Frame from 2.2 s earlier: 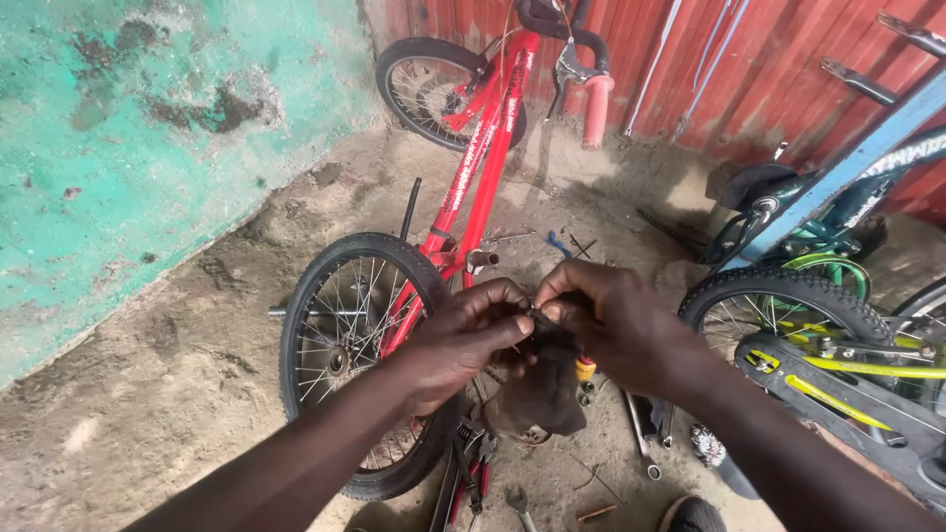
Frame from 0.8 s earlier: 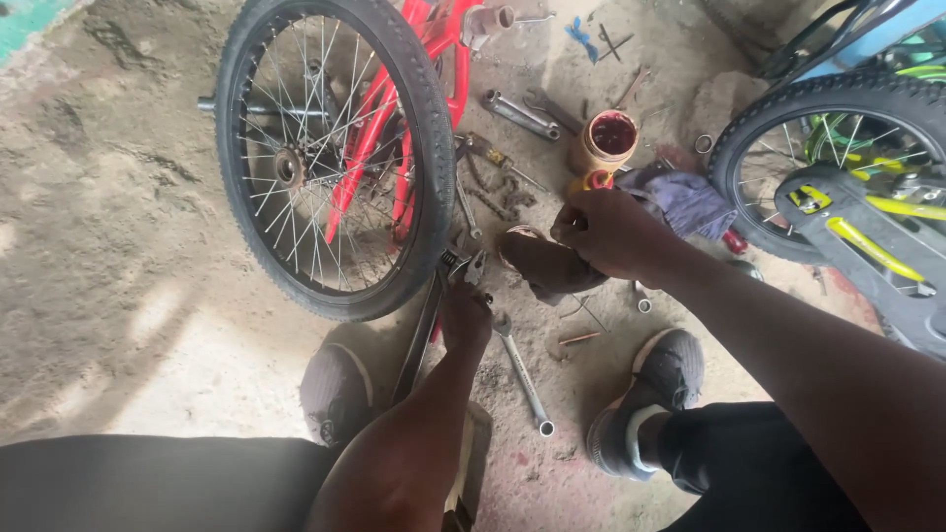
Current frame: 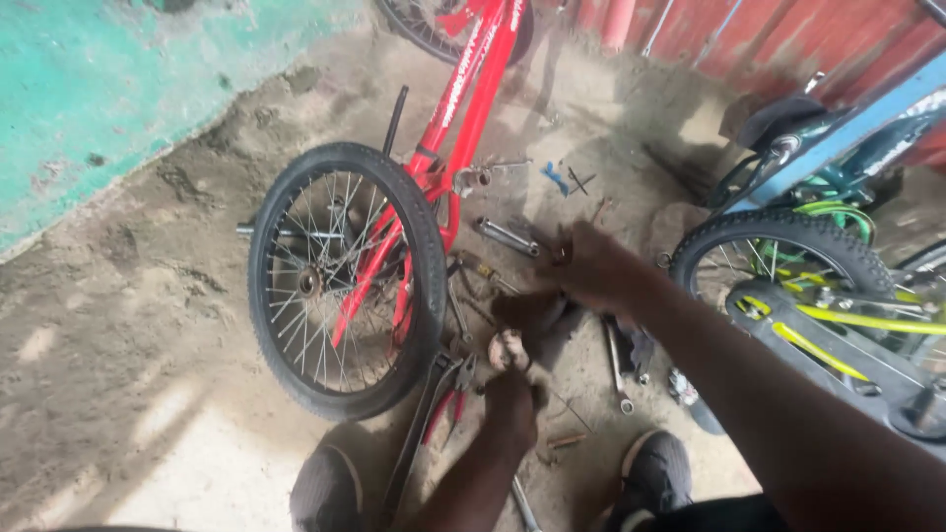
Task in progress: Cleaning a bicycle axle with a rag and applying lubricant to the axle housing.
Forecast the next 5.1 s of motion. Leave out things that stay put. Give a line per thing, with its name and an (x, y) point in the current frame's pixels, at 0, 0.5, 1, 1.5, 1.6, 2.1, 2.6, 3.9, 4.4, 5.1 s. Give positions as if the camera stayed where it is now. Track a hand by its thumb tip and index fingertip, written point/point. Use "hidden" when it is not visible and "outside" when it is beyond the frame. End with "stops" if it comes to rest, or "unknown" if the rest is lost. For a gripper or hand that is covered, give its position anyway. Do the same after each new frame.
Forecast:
dark grey rag: (541, 318) (544, 89) (616, 80) (739, 111) (773, 88) (537, 177) (577, 188) (530, 174) (535, 180) (532, 232)
steel bicycle axle: (511, 355) (500, 168) (499, 70) (516, 45) (502, 62) (572, 54) (620, 76) (602, 35) (586, 46) (557, 45)
left hand: (515, 377)/(512, 369) (488, 150)/(495, 125) (478, 141)/(487, 95) (447, 126)/(461, 101) (431, 123)/(456, 118) (486, 116)/(498, 114) (511, 145)/(507, 176) (509, 117)/(503, 142) (505, 129)/(501, 155) (491, 116)/(491, 157)
right hand: (535, 275)/(557, 263) (628, 99)/(636, 88) (703, 71)/(712, 74) outside outside (624, 45)/(563, 73) (546, 135)/(523, 107) (544, 111)/(546, 87) (567, 119)/(572, 148) (525, 119)/(520, 117)

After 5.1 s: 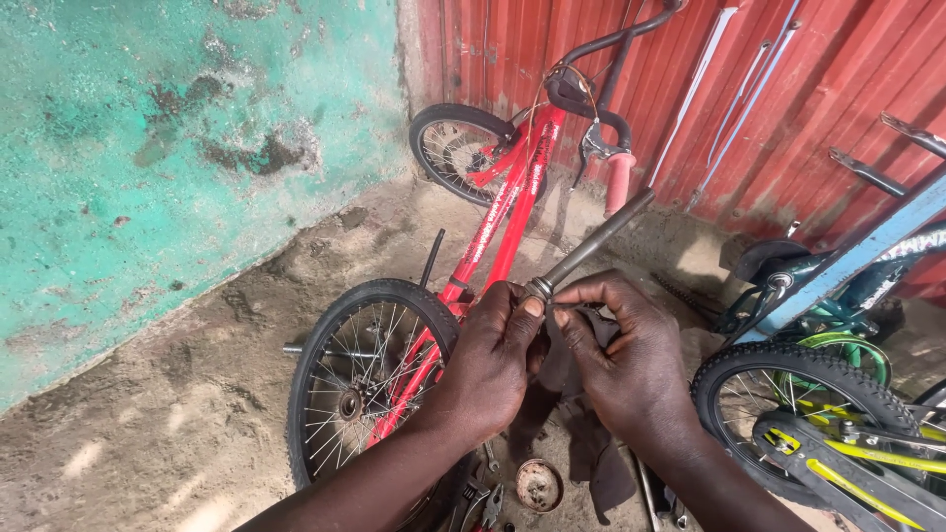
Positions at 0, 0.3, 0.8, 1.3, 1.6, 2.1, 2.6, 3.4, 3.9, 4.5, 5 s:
dark grey rag: (572, 387) (576, 384) (574, 394) (562, 394) (578, 387) (569, 388) (573, 363) (573, 372) (593, 386) (599, 354) (562, 393)
steel bicycle axle: (581, 254) (586, 260) (579, 259) (587, 263) (595, 274) (565, 302) (569, 305) (566, 325) (564, 337) (608, 279) (602, 288)
left hand: (536, 298)/(536, 325) (539, 302)/(539, 329) (534, 300)/(536, 332) (540, 307)/(529, 330) (547, 312)/(530, 324) (545, 323)/(542, 317) (543, 334)/(543, 317) (556, 309)/(555, 346) (567, 350)/(559, 337) (551, 318)/(542, 325) (556, 320)/(531, 333)
right hand: (564, 307)/(560, 305) (566, 302)/(569, 303) (550, 311)/(548, 306) (559, 309)/(562, 299) (558, 309)/(555, 313) (566, 310)/(569, 306) (571, 320)/(585, 321) (567, 310)/(575, 310) (575, 294)/(588, 301) (607, 300)/(621, 286) (573, 312)/(590, 310)

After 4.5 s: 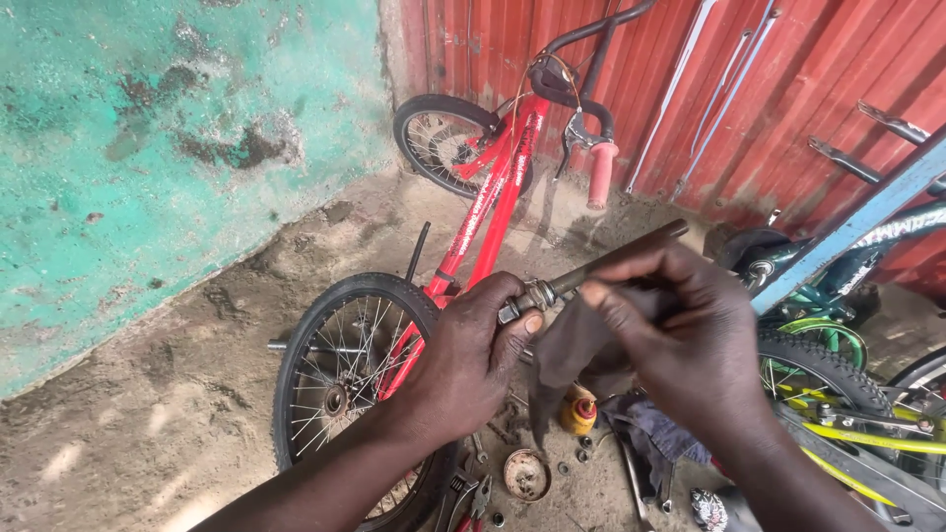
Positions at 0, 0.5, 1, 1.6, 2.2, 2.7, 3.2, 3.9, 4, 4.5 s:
dark grey rag: (579, 347) (542, 388) (557, 386) (542, 386) (557, 381) (549, 374) (527, 389) (508, 425) (512, 420) (585, 408)
steel bicycle axle: (588, 272) (582, 281) (579, 288) (570, 295) (541, 318) (574, 286) (543, 266) (543, 245) (538, 242) (546, 243)
left hand: (531, 313)/(523, 319) (536, 314)/(511, 328) (522, 303)/(530, 347) (538, 320)/(522, 354) (543, 334)/(519, 332) (524, 319)/(507, 334) (508, 294)/(503, 334) (494, 275)/(508, 306) (490, 272)/(501, 310) (498, 282)/(514, 314)
right hand: (586, 293)/(600, 279) (553, 306)/(570, 303) (547, 319)/(554, 315) (554, 309)/(554, 313) (562, 299)/(568, 307) (558, 299)/(559, 299) (532, 314)/(538, 315) (523, 321)/(520, 331) (518, 321)/(519, 328) (546, 304)/(550, 304)

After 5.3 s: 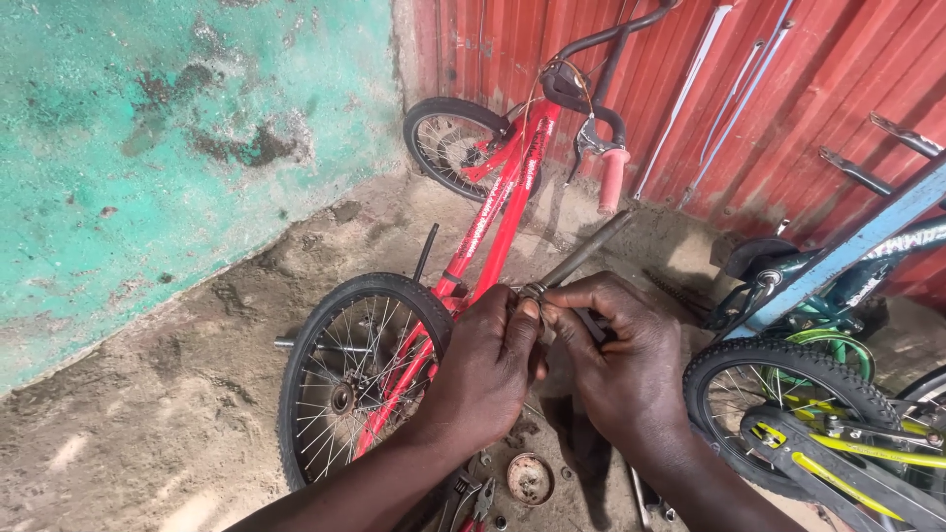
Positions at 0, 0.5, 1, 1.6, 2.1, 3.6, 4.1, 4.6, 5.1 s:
dark grey rag: (590, 421) (597, 416) (579, 421) (608, 374) (611, 423) (577, 395) (575, 380) (570, 419) (572, 431)
steel bicycle axle: (573, 262) (582, 287) (568, 328) (582, 290) (622, 270) (566, 251) (561, 246) (573, 254) (586, 264)
left hand: (532, 300)/(535, 334) (554, 318)/(533, 338) (566, 350)/(554, 334) (540, 319)/(525, 328) (537, 307)/(541, 351) (559, 322)/(541, 332) (531, 327)/(540, 321) (540, 323)/(551, 326) (539, 356)/(545, 309)
right hand: (551, 303)/(547, 305) (566, 307)/(568, 313) (561, 298)/(570, 302) (630, 263)/(642, 257) (604, 271)/(587, 278) (557, 313)/(560, 288) (580, 295)/(581, 293) (567, 322)/(560, 316) (557, 317)/(553, 316)

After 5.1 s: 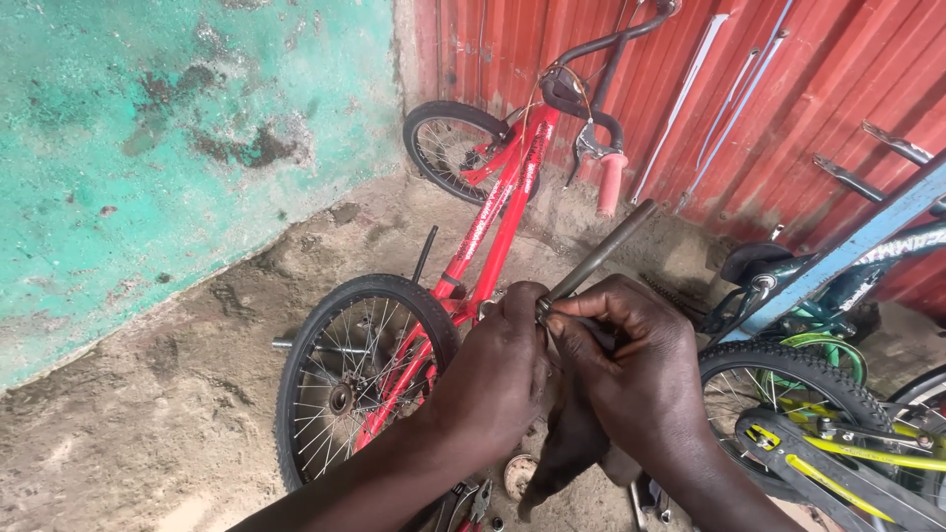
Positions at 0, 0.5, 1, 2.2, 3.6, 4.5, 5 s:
dark grey rag: (573, 429) (553, 415) (611, 376) (620, 431) outside stops
steel bicycle axle: (587, 266) (599, 270) (576, 308) (542, 277) (496, 509) (531, 489) (523, 496)
left hand: (540, 356)/(546, 310) (541, 341)/(552, 299) (545, 346)/(547, 291) (482, 268)/(501, 249) (498, 521)/(497, 520) (521, 497)/(517, 476) (516, 515)/(510, 506)
right hand: (559, 317)/(555, 316) (555, 306)/(555, 307) (581, 272)/(584, 271) (603, 288)/(582, 282) outside (532, 519)/(542, 479) (527, 510)/(526, 498)

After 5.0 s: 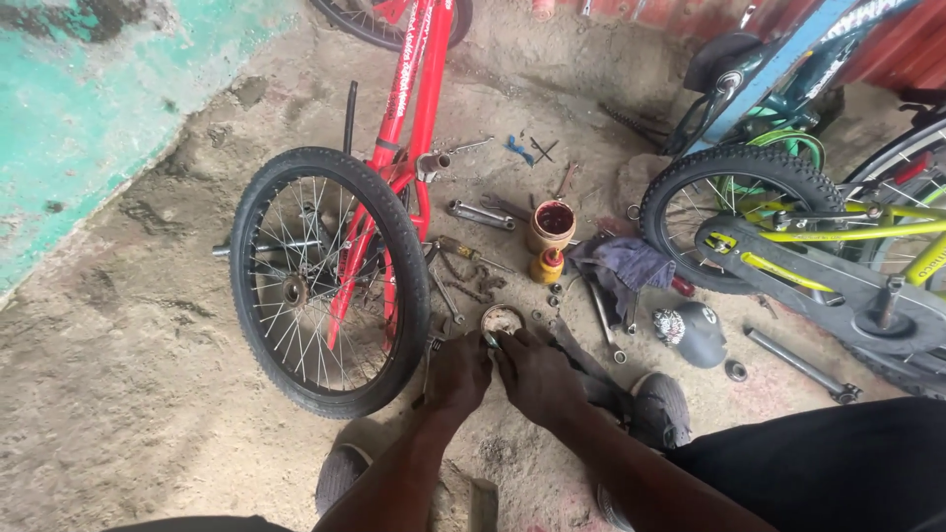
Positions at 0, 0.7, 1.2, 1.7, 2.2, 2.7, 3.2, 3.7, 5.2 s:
steel bicycle axle: (492, 340) (525, 335) (549, 331) (531, 297) (527, 218) (474, 192) (485, 236) (467, 295) (477, 219)
silver combination wrench: hidden hidden hidden (576, 415) (600, 361) (560, 313) (533, 389) (521, 419) (521, 419)
red-handled pliers: hidden hidden (452, 363) (489, 357) (492, 292) (446, 252) (467, 299) (474, 342) (466, 274)
yellow oil bottle with red cap: (547, 266) (547, 266) (547, 266) (547, 266) (547, 266) (547, 266) (547, 266) (547, 266) (517, 257)
left hand: (488, 357)/(482, 350) (499, 383)/(482, 348) (457, 386)/(451, 380) (491, 365)/(492, 371) (501, 301)/(500, 306) (463, 274)/(404, 230) (492, 302)/(496, 313) (496, 338)/(497, 339) (483, 265)/(496, 263)
right hand: (493, 350)/(493, 340) (531, 338)/(536, 341) (565, 318)/(566, 331) (577, 295)/(569, 307) (568, 214)/(560, 233) (588, 194)/(565, 183) (527, 374)/(531, 371) (532, 356)/(537, 360) (553, 255)/(568, 216)

